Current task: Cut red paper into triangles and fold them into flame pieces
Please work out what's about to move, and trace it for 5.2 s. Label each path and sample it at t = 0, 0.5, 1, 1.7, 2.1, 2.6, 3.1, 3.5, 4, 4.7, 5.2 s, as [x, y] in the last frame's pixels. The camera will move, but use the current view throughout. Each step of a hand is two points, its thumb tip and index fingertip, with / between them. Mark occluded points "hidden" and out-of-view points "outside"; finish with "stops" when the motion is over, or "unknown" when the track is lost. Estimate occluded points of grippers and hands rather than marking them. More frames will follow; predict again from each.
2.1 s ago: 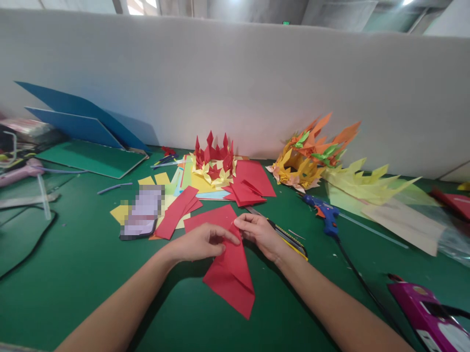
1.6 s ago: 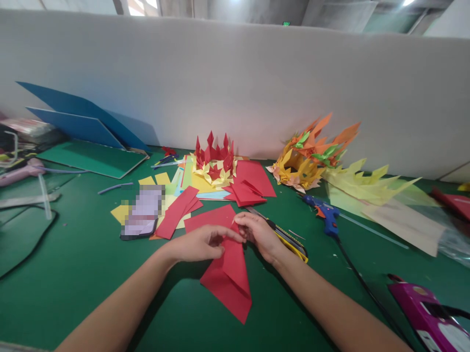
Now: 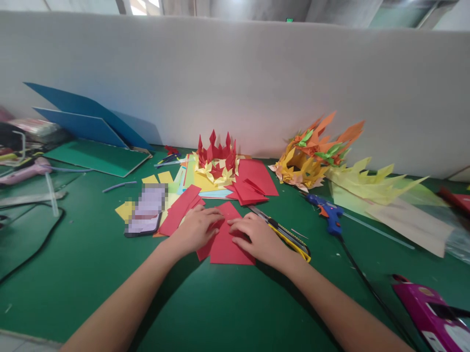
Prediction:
red paper folded into a triangle: [229, 244] [231, 242] [231, 241] [225, 225] [228, 216] [223, 243] [223, 240] [222, 240] [221, 232] stops
left hand: [216, 226]/[224, 224] [218, 225]/[225, 220] [224, 218]/[224, 223] [204, 200]/[208, 207] [213, 201]/[216, 205] [217, 227]/[227, 230] [217, 226]/[226, 220] [220, 226]/[225, 221] [219, 218]/[221, 228] [211, 232]/[220, 232] [209, 230]/[221, 238]
right hand: [234, 239]/[228, 237] [240, 240]/[243, 252] [238, 236]/[237, 237] [247, 223]/[250, 231] [241, 232]/[246, 211] [236, 247]/[228, 250] [236, 247]/[231, 249] [237, 243]/[231, 248] [231, 235]/[236, 239] [232, 234]/[230, 224] [239, 235]/[229, 240]

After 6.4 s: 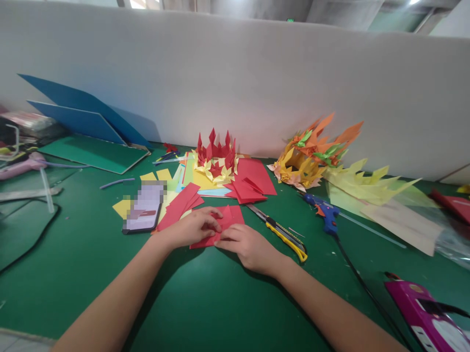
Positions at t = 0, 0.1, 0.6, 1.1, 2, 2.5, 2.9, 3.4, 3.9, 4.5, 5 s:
yellow and black utility knife: [280, 233] [280, 233] [280, 233] [280, 233] [280, 233] [280, 233] [280, 233] [280, 233] [280, 233] [274, 228] [261, 228]
left hand: [211, 231]/[218, 236] [210, 231]/[218, 236] [211, 229]/[220, 237] [210, 227]/[225, 228] [209, 230]/[224, 233] [209, 231]/[224, 233] [205, 231]/[222, 233] [213, 243]/[222, 233] [206, 244]/[227, 228] [216, 241]/[221, 238] [217, 241]/[217, 231]
right hand: [228, 246]/[214, 247] [225, 248]/[208, 247] [218, 248]/[202, 245] [223, 250]/[207, 241] [215, 257]/[204, 247] [215, 256]/[208, 245] [231, 250]/[224, 244] [244, 243]/[235, 243] [227, 252]/[221, 248] [266, 223]/[257, 213] [260, 228]/[247, 222]

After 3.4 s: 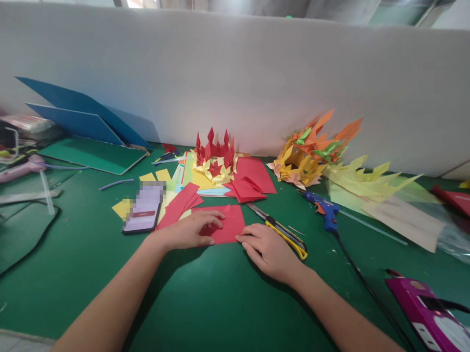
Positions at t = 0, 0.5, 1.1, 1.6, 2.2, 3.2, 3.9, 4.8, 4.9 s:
yellow and black utility knife: [279, 231] [279, 231] [274, 227] [260, 227] [268, 233] [269, 237] [261, 242] [246, 247] [245, 247]
left hand: [212, 243]/[221, 233] [206, 244]/[227, 227] [216, 241]/[221, 237] [217, 241]/[217, 231] [217, 240]/[227, 233] [211, 230]/[226, 233] stops
right hand: [244, 242]/[235, 242] [227, 251]/[221, 247] [266, 222]/[257, 212] [260, 227]/[246, 221] [251, 232]/[242, 231] [250, 238]/[240, 236] [244, 243]/[235, 241] [230, 247]/[224, 246] [227, 247]/[222, 247]

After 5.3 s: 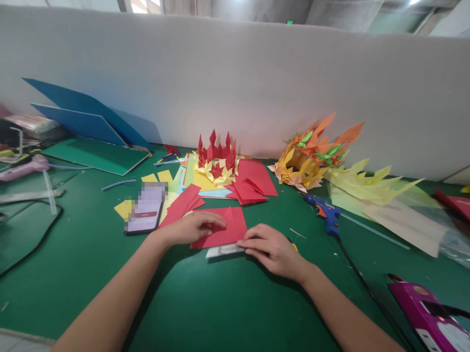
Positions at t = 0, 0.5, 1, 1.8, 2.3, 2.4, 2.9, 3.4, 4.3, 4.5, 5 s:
red paper folded into a triangle: [224, 233] [228, 230] [221, 221] [243, 193] [249, 201] stops
red paper sheet: [239, 220] [239, 220] [239, 220] [239, 220] [239, 220] [216, 228] [211, 233] [212, 212] [227, 241] stops
yellow and black utility knife: [251, 247] [273, 232] [279, 232] stops
red paper offcut strip: hidden hidden [194, 206] [191, 197] [182, 209] stops
left hand: [209, 230]/[225, 230] [221, 241]/[225, 232] [200, 214]/[204, 217] [198, 203]/[196, 202] [212, 216]/[210, 204] [216, 223]/[214, 208] [205, 211]/[205, 214] [203, 200]/[200, 202] [229, 215]/[220, 223] [231, 226]/[221, 228] [228, 226]/[223, 220]
right hand: [246, 248]/[237, 245] [254, 223]/[243, 216] [236, 226]/[216, 209] [261, 200]/[251, 202] [239, 216]/[230, 207] [229, 229]/[225, 219] [234, 224]/[228, 225] [242, 212]/[245, 209] [228, 221]/[228, 215] [227, 222]/[227, 214] [225, 226]/[223, 222]

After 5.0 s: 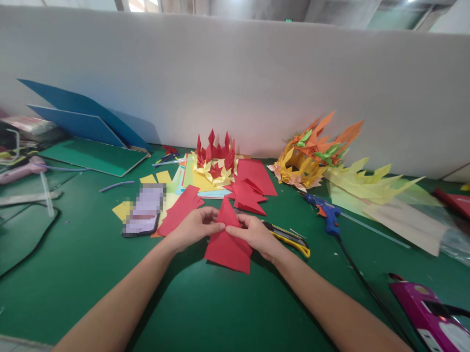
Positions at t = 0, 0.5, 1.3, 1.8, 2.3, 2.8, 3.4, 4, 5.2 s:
red paper sheet: [229, 242] [231, 241] [231, 240] [233, 247] [233, 257] [231, 263] [232, 267] [229, 266] [221, 243]
left hand: [227, 227]/[222, 221] [222, 218]/[217, 215] [224, 222]/[215, 218] [225, 228]/[224, 230] [226, 233]/[230, 232] [223, 239]/[233, 236] [220, 244]/[236, 242] [214, 242]/[233, 236] [207, 227]/[219, 220]
right hand: [224, 228]/[222, 223] [224, 227]/[223, 221] [224, 228]/[223, 221] [230, 216]/[232, 220] [231, 216]/[236, 223] [231, 216]/[235, 223] [231, 218]/[237, 223] [234, 215]/[236, 217] [234, 240]/[233, 246]

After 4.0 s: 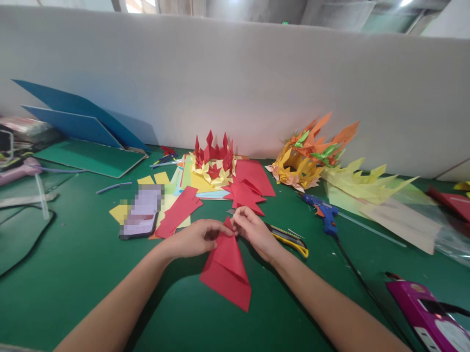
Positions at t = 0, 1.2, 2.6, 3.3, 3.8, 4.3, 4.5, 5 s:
red paper sheet: [228, 268] [220, 244] [233, 215] [218, 242] [217, 236] stops
left hand: [213, 243]/[231, 237] [206, 228]/[218, 221] [213, 207]/[216, 211] [212, 225]/[221, 229] [220, 221]/[218, 235] [212, 233]/[216, 232] [212, 235]/[219, 230] [211, 236]/[217, 242]
right hand: [232, 216]/[235, 218] [232, 241]/[232, 248] [242, 228]/[258, 205] [233, 245]/[227, 248] [230, 236]/[230, 238] [229, 231]/[230, 227] [229, 231]/[231, 223] [232, 235]/[229, 239]

